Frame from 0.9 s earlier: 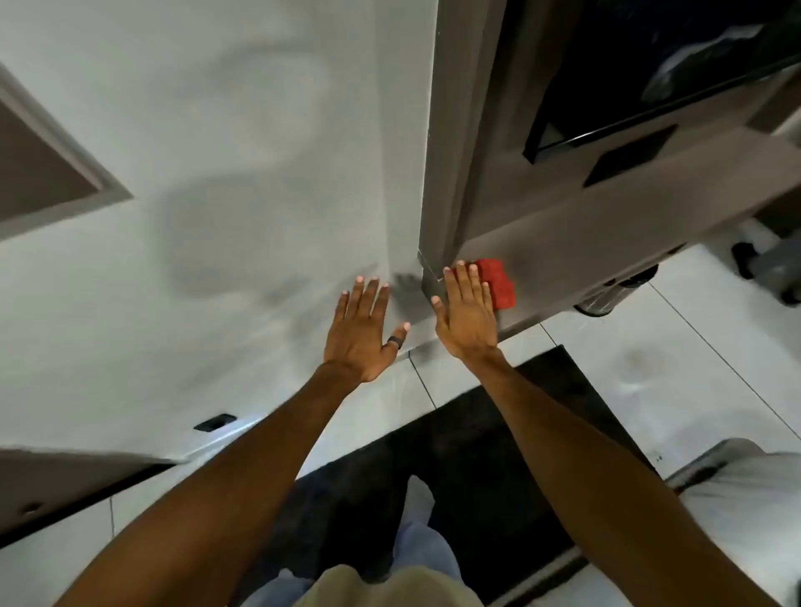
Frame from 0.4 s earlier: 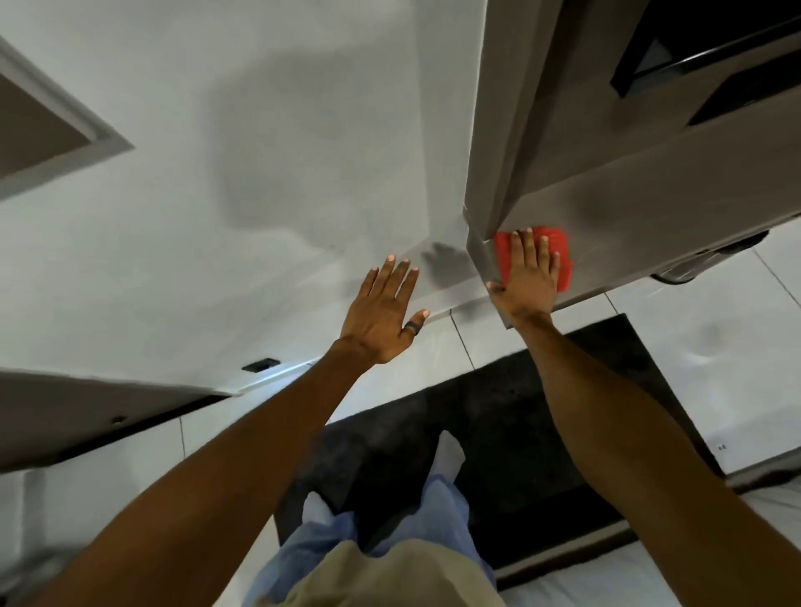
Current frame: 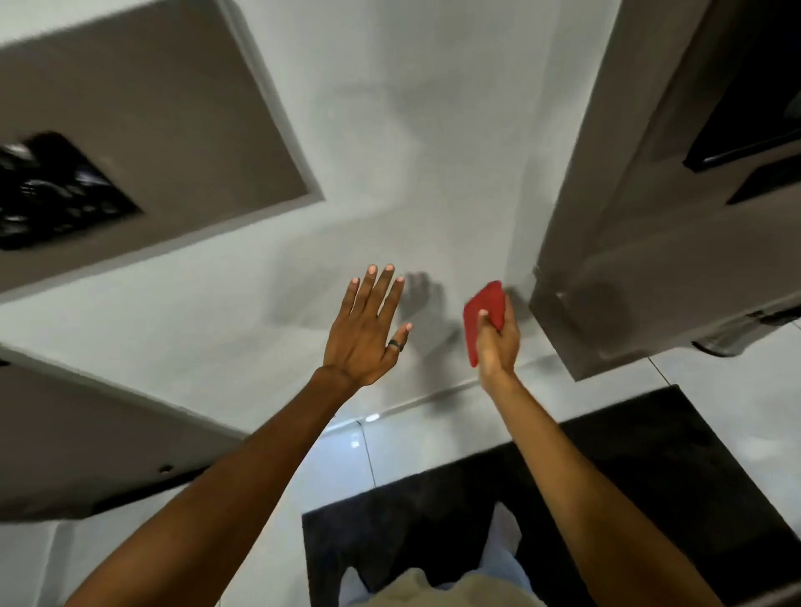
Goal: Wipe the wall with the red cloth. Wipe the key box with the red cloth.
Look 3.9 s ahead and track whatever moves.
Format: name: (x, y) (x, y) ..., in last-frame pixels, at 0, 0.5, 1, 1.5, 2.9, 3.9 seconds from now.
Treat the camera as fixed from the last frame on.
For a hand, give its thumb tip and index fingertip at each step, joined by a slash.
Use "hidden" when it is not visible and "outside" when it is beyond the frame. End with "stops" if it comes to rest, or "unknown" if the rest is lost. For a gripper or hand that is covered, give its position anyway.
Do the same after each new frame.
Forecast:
red cloth: (484, 320) (48, 168) outside outside outside (34, 192)
left hand: (408, 321)/(395, 276) outside outside outside outside outside
right hand: (480, 312)/(502, 292) (85, 186)/(87, 117) outside (2, 193)/outside (20, 196)/outside (44, 206)/(43, 162)

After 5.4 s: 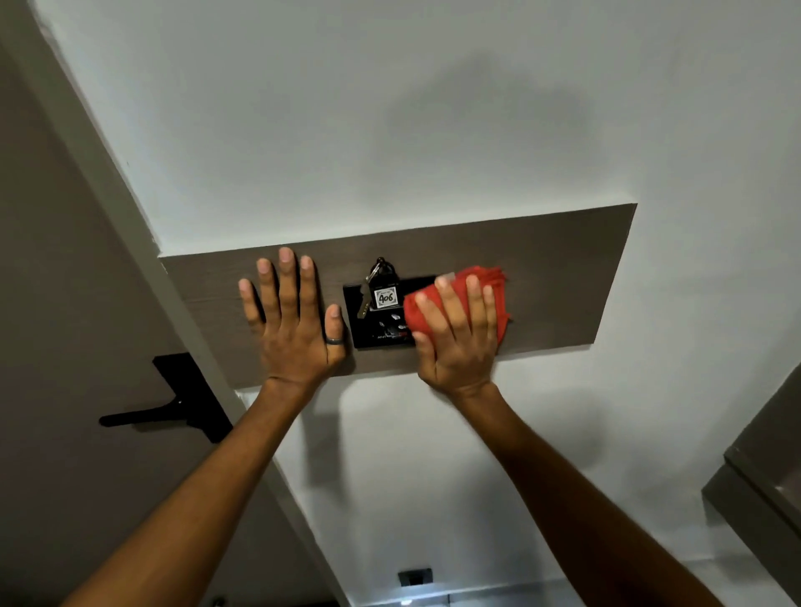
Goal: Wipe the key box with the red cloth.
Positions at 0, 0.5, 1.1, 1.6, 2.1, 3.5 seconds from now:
red cloth: (457, 307) (467, 309) (402, 315) (418, 318) (401, 327) (602, 396)
left hand: (327, 301)/(294, 257) (326, 301)/(293, 257) (327, 303)/(294, 259) (327, 302)/(295, 259) (330, 303)/(298, 258) (539, 436)/(528, 380)
right hand: (419, 318)/(425, 282) (424, 307)/(445, 277) (355, 335)/(366, 300) (376, 334)/(389, 302) (368, 343)/(374, 310) (644, 382)/(611, 369)

